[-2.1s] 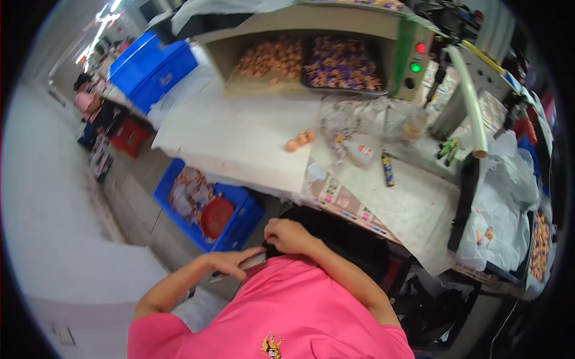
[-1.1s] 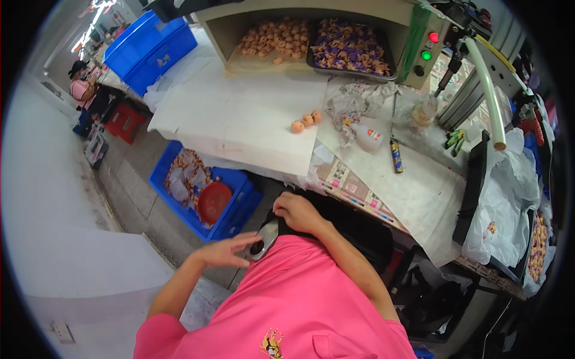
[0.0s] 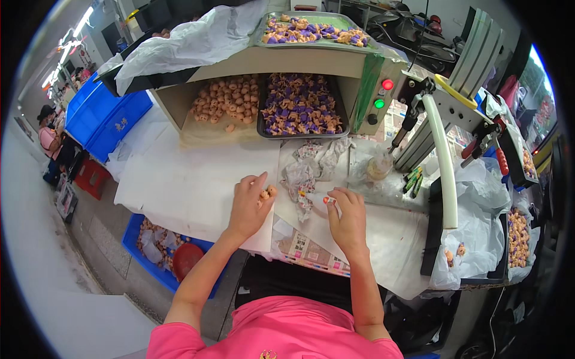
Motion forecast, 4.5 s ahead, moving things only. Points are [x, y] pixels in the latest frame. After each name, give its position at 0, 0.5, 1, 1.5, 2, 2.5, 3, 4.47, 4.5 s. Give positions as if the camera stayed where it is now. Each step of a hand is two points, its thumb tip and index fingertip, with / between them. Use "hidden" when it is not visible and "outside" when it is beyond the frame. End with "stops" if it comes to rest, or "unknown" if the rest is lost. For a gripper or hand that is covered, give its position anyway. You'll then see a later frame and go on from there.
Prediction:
white glue bottle with yellow tip: [331, 203] [311, 176] [356, 192] [361, 199] [362, 204] [368, 210] [366, 212] [332, 189] [329, 187]
peach doll head: [271, 191] [255, 167] [307, 193] [327, 202] [328, 207] [329, 209] [331, 209] [302, 197] [298, 197]
peach doll head: [264, 196] [244, 186] [297, 196] [315, 205] [315, 208] [317, 210] [320, 209] hidden hidden
peach doll head: [281, 241] [288, 225] [295, 210] hidden hidden hidden hidden [290, 216] [287, 216]
left hand: [269, 197]/[266, 180] [245, 160]/[253, 151] [304, 183]/[310, 175] [330, 193]/[331, 185] [330, 199]/[332, 191] [334, 203]/[332, 193] [336, 204]/[336, 192] [302, 189]/[307, 181] [298, 188]/[304, 181]
right hand: [331, 205]/[331, 196] [311, 185]/[317, 170] [345, 192]/[356, 186] [352, 198]/[362, 194] [352, 201]/[362, 197] [358, 205]/[368, 201] [357, 205]/[366, 201] [328, 184]/[336, 175] [324, 183]/[333, 173]

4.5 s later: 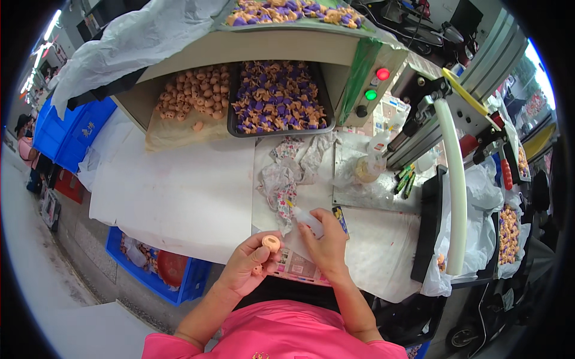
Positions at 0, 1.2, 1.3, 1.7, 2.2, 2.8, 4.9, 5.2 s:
white glue bottle with yellow tip: [310, 223] [298, 224] stops
peach doll head: [270, 243] [187, 299] [199, 299] [222, 295] [233, 268] [261, 298] [336, 213] [375, 182]
peach doll head: hidden hidden hidden hidden [215, 278] [236, 299] [302, 210] [315, 204]
peach doll head: [257, 270] [179, 326] [189, 327] [209, 323] [218, 302] hidden hidden hidden
purple and peach doll body: hidden hidden hidden [281, 105] [262, 230] [273, 302] [336, 197] [375, 170]
small assembled doll: hidden hidden hidden hidden hidden hidden [463, 281] [469, 292]
left hand: [267, 251]/[275, 234] [178, 303]/[198, 289] [191, 306]/[211, 290] [214, 305]/[238, 283] [227, 277]/[241, 253] [259, 309]/[268, 287] [332, 223]/[332, 212] [387, 190]/[378, 182]
right hand: [304, 226]/[315, 214] [269, 119]/[275, 113] [269, 117]/[279, 110] [283, 113]/[288, 109] [265, 235]/[259, 214] [282, 310]/[277, 295] [467, 281]/[470, 278] [465, 283]/[470, 277]

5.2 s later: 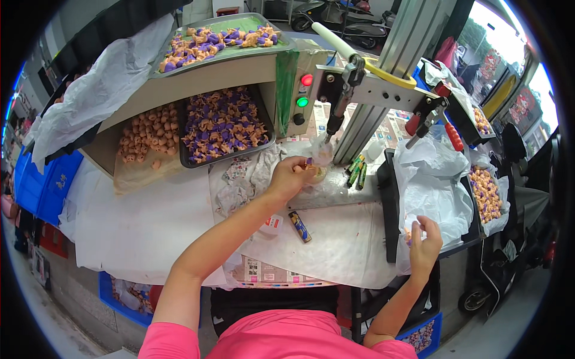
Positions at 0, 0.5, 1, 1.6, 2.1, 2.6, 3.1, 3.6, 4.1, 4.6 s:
white glue bottle with yellow tip: [270, 224] [270, 224] [270, 224] [279, 219] [303, 234] [306, 246] [307, 247] stops
peach doll head: [268, 189] [284, 181] [297, 175] [241, 220] [244, 235] [256, 235] stops
peach doll head: hidden hidden hidden [227, 246] [234, 258] [244, 259] stops
white press lever: [334, 40] [334, 40] [400, 161] [389, 151] stops
left hand: [320, 172]/[314, 170] [321, 176]/[317, 169] [318, 180]/[310, 170] [230, 220]/[242, 209] [237, 236]/[245, 226] [251, 238]/[254, 227] [251, 240]/[254, 229] [255, 243]/[255, 229] stops
right hand: [418, 225]/[422, 220] [377, 102]/[398, 80] [408, 146]/[401, 148] [275, 220]/[275, 200] [280, 239]/[291, 221] [280, 247]/[294, 232] [281, 247]/[294, 235] [283, 251]/[295, 239] stops

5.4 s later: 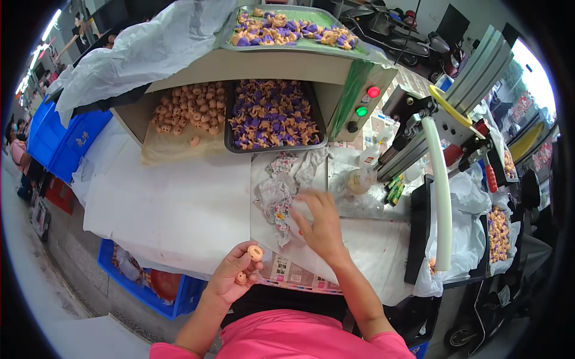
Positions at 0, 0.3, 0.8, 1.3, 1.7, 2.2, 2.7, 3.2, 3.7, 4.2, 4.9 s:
white glue bottle with yellow tip: [315, 239] [308, 229] stops
peach doll head: hidden hidden hidden hidden hidden hidden hidden [376, 194] [378, 192] [451, 258] [471, 267]
peach doll head: [255, 253] [251, 257] [239, 266] [223, 268] [268, 260] [283, 274] [295, 269] [299, 272] [288, 256] [359, 205] [379, 195]
peach doll head: [241, 278] [235, 284] [223, 294] [210, 299] [249, 286] [260, 288] [271, 289] [268, 284] [266, 278] hidden hidden
purple and peach doll body: hidden hidden hidden hidden hidden hidden hidden hidden [385, 198] [454, 262] hidden
purple and peach doll body: hidden hidden [276, 119] [255, 166] [283, 260] [295, 273] [306, 265] [307, 266] [289, 245] [358, 195] hidden
white press lever: [441, 188] [441, 188] [441, 188] [441, 188] [441, 188] [441, 188] [441, 188] [449, 66] [419, 68] stops
left hand: [246, 256]/[254, 243] [241, 261]/[248, 247] [230, 270]/[237, 256] [212, 274]/[223, 259] [259, 263]/[269, 250] [280, 275]/[284, 265] [289, 270]/[293, 261] [293, 274]/[299, 265] [280, 256]/[286, 247] [362, 206]/[359, 205] [380, 199]/[376, 189]
right hand: [297, 210]/[302, 198] [290, 130]/[291, 120] [270, 128]/[277, 122] [256, 170]/[254, 158] [285, 268]/[284, 251] [297, 279]/[294, 266] [314, 267]/[313, 254] [471, 73]/[465, 54] [381, 197]/[385, 188] [453, 256]/[456, 255] [470, 148]/[479, 136]

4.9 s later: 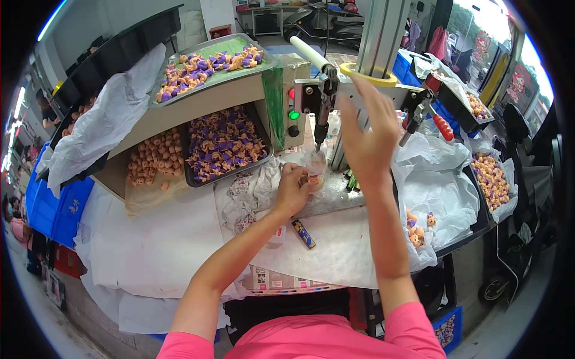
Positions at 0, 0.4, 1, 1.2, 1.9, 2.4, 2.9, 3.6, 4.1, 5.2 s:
white glue bottle with yellow tip: [276, 235] [276, 235] [276, 235] [276, 235] [276, 235] [276, 235] [285, 237] [318, 259] stops
peach doll head: hidden hidden hidden hidden hidden [234, 234] [221, 248] [257, 257] [257, 255] [260, 253]
white press lever: [309, 52] [403, 94] [402, 96] [386, 36] [385, 151] [368, 156] stops
left hand: [315, 184]/[309, 176] [309, 182]/[305, 174] [296, 194]/[292, 183] [311, 182]/[304, 171] [303, 185]/[296, 169] [230, 231]/[234, 216] [211, 250]/[221, 240] [256, 260]/[260, 247] [256, 260]/[258, 245] [255, 255]/[259, 244]
right hand: [345, 99]/[352, 83] [397, 61]/[378, 57] [370, 45]/[377, 91] outside/[375, 15] [383, 146]/[371, 154] [280, 219]/[281, 202] [262, 246]/[264, 232] [284, 263]/[297, 252] unknown

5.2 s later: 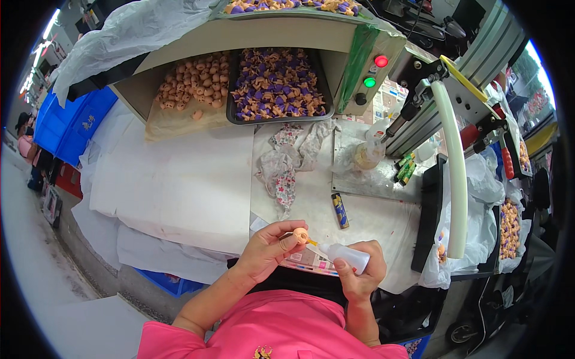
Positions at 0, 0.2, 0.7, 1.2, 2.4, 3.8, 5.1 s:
white glue bottle with yellow tip: [348, 258] [348, 257] [349, 259] hidden [303, 197] stops
peach doll head: [300, 235] [301, 236] [302, 236] [301, 234] [227, 232] [282, 241] [241, 262]
purple and peach doll body: hidden hidden hidden hidden hidden [290, 242] [324, 229]
left hand: [295, 237]/[302, 223] [295, 238]/[303, 224] [298, 239]/[304, 224] [295, 236]/[302, 223] [212, 229]/[229, 219] [277, 241]/[286, 229] [238, 265]/[251, 249]

